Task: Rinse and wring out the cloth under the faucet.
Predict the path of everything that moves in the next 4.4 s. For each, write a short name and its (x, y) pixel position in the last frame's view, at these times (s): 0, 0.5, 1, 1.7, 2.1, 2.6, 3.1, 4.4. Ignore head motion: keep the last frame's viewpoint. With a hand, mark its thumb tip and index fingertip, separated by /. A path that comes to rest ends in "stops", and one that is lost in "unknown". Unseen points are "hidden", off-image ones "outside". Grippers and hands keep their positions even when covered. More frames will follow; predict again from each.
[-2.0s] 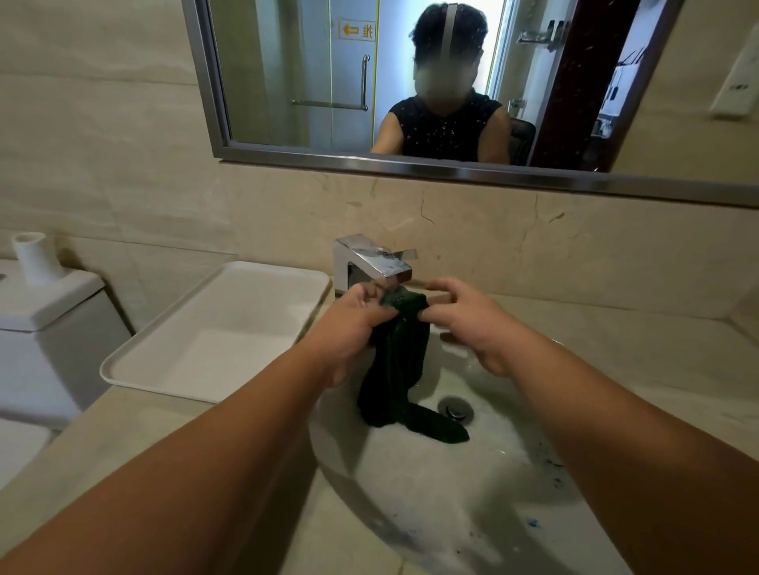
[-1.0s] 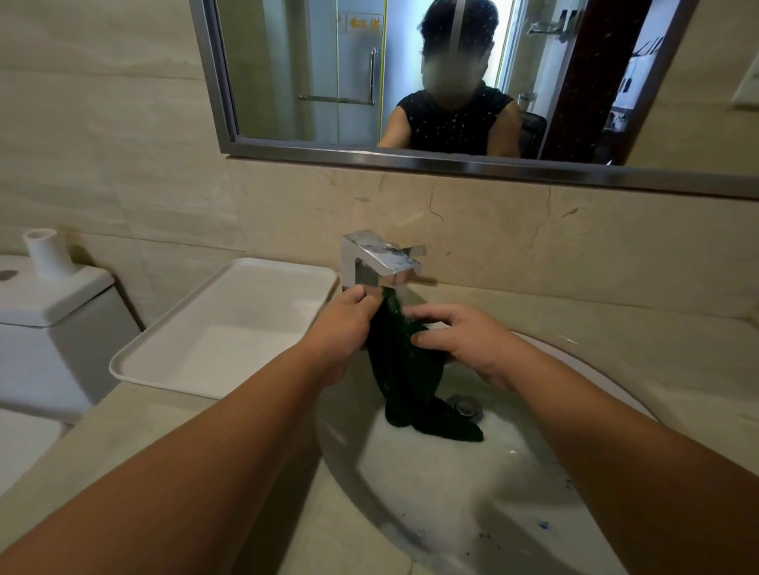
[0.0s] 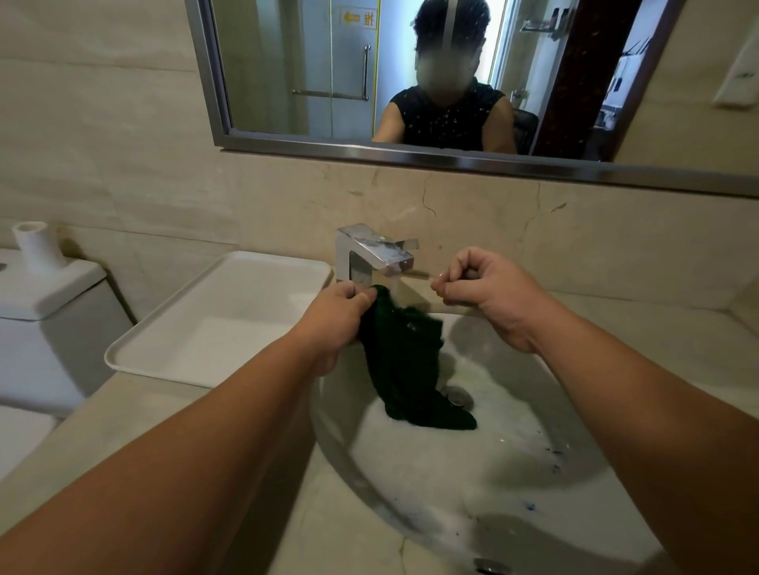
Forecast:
dark green cloth: (403, 359) (410, 359) (451, 353) (534, 354) (580, 330) (503, 368) (524, 382) (509, 426)
left hand: (373, 290)/(378, 303) (401, 285)/(410, 292) (444, 252)/(454, 273) (566, 339)/(544, 317) (498, 390)/(486, 392) (525, 340)/(537, 357) (493, 399)/(511, 379) (494, 463)/(487, 451)
right hand: (444, 299)/(453, 283) (422, 331)/(425, 322) (506, 320)/(524, 314) (564, 220)/(553, 216) (681, 230)/(679, 232) (566, 362)/(545, 333) (539, 422)/(529, 403) (516, 430)/(520, 433)

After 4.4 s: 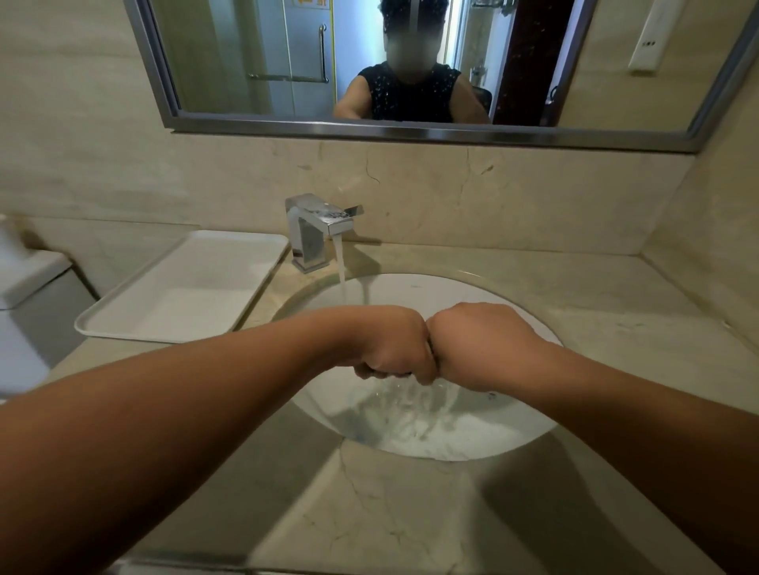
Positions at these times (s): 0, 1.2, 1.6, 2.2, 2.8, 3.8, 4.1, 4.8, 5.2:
dark green cloth: (431, 347) (398, 311) (383, 330) (348, 296) (344, 293) (350, 283) (344, 288) (371, 270) (356, 312)
left hand: (418, 378)/(410, 366) (398, 354)/(378, 341) (362, 320)/(369, 319) (346, 281)/(343, 274) (332, 293)/(340, 273) (324, 254)/(322, 258) (329, 254)/(316, 258) (321, 256)/(322, 268) (337, 249)/(360, 254)
right hand: (437, 351)/(441, 353) (413, 330)/(410, 306) (394, 337)/(401, 341) (365, 314)/(369, 278) (360, 252)/(355, 258) (376, 230)/(371, 237) (365, 236)/(359, 239) (445, 184)/(440, 190) (353, 263)/(337, 254)

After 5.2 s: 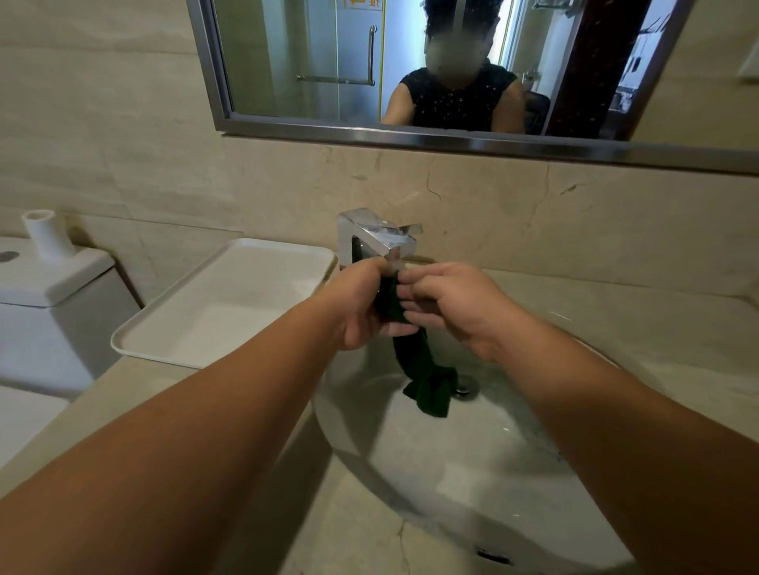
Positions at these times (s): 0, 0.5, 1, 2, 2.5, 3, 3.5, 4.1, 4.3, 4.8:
dark green cloth: (413, 350) (420, 341) (413, 294) (536, 328) (603, 329) (544, 342) (459, 339) (407, 330) (403, 328) (420, 306)
left hand: (395, 274)/(421, 282) (412, 280)/(425, 290) (421, 345)/(414, 324) (535, 262)/(554, 316) (649, 358)/(641, 349) (515, 338)/(521, 340) (435, 336)/(440, 328) (395, 335)/(407, 303) (388, 326)/(399, 306) (435, 358)/(425, 327)
right hand: (414, 293)/(396, 281) (412, 303)/(411, 283) (454, 264)/(434, 251) (551, 286)/(529, 265) (609, 338)/(632, 238) (556, 348)/(561, 364) (451, 364)/(465, 367) (409, 315)/(411, 293) (423, 299)/(416, 310) (458, 245)/(440, 246)

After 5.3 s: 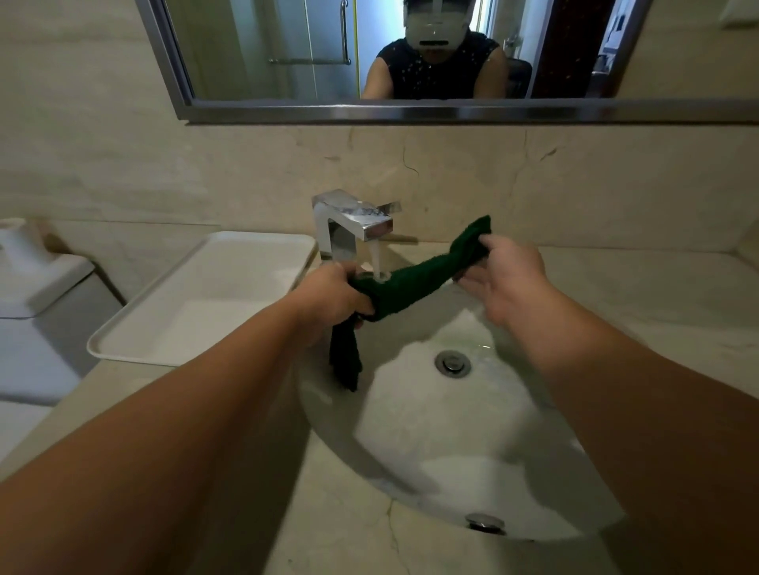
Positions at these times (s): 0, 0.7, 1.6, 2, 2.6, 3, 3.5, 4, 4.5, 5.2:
dark green cloth: (397, 290) (381, 304) (442, 317) (495, 412) (527, 316) (505, 314) (519, 299) (557, 338) (536, 288) (568, 312)
left hand: (373, 314)/(379, 290) (393, 277)/(384, 269) (444, 250)/(448, 270) (559, 334)/(537, 344) (506, 390)/(483, 376) (476, 270)/(495, 298) (526, 289)/(544, 290) (539, 350)/(547, 308) (552, 313)/(553, 321) (540, 323)/(540, 329)
right hand: (476, 242)/(468, 244) (447, 321)/(448, 329) (429, 271)/(421, 285) (514, 284)/(508, 292) (642, 154)/(649, 146) (575, 246)/(575, 244) (539, 347)/(540, 237) (550, 369)/(550, 357) (596, 329)/(570, 233) (591, 308)/(592, 319)

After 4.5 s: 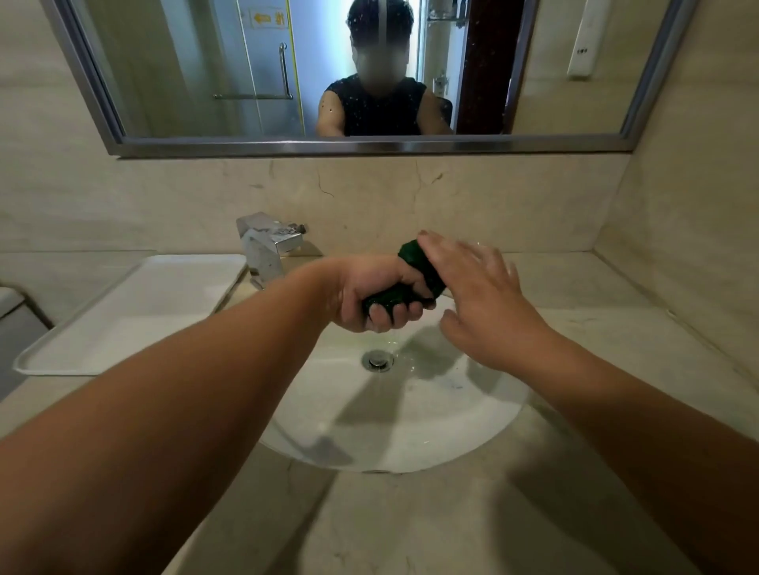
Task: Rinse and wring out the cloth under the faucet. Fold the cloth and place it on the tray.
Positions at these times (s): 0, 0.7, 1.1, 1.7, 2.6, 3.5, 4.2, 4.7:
dark green cloth: (407, 282) (441, 301) (426, 318) (415, 323) hidden (401, 314) (222, 374) (136, 334)
left hand: (423, 301)/(423, 307) (422, 312)/(417, 315) (406, 306)/(419, 301) (396, 310)/(400, 297) (407, 324)/(398, 315) (380, 314)/(383, 297) (204, 350)/(224, 330) (98, 321)/(107, 307)
right hand: (453, 310)/(423, 237) (458, 297)/(459, 305) (441, 319)/(444, 329) (400, 333)/(410, 327) (426, 292)/(422, 295) (401, 336)/(405, 325) (229, 329)/(218, 340) (153, 219)/(141, 234)

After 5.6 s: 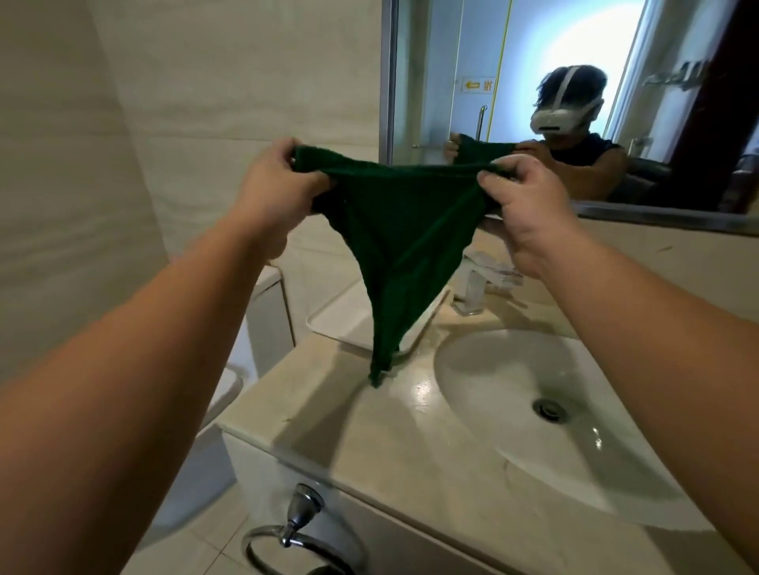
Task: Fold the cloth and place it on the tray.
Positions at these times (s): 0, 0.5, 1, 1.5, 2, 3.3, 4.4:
dark green cloth: (401, 237) (370, 431) (361, 409) (361, 407) (365, 387) (367, 395) (397, 402)
left hand: (332, 182)/(322, 167) (299, 409)/(318, 403) (296, 366)/(296, 354) (308, 365)/(311, 359) (312, 342)/(309, 336) (294, 390)/(303, 393) (391, 381)/(388, 386)
right hand: (477, 179)/(481, 173) (439, 394)/(438, 404) (408, 342)/(403, 336) (408, 340)/(408, 341) (430, 342)/(424, 338) (444, 404)/(435, 406) (443, 331)/(431, 331)

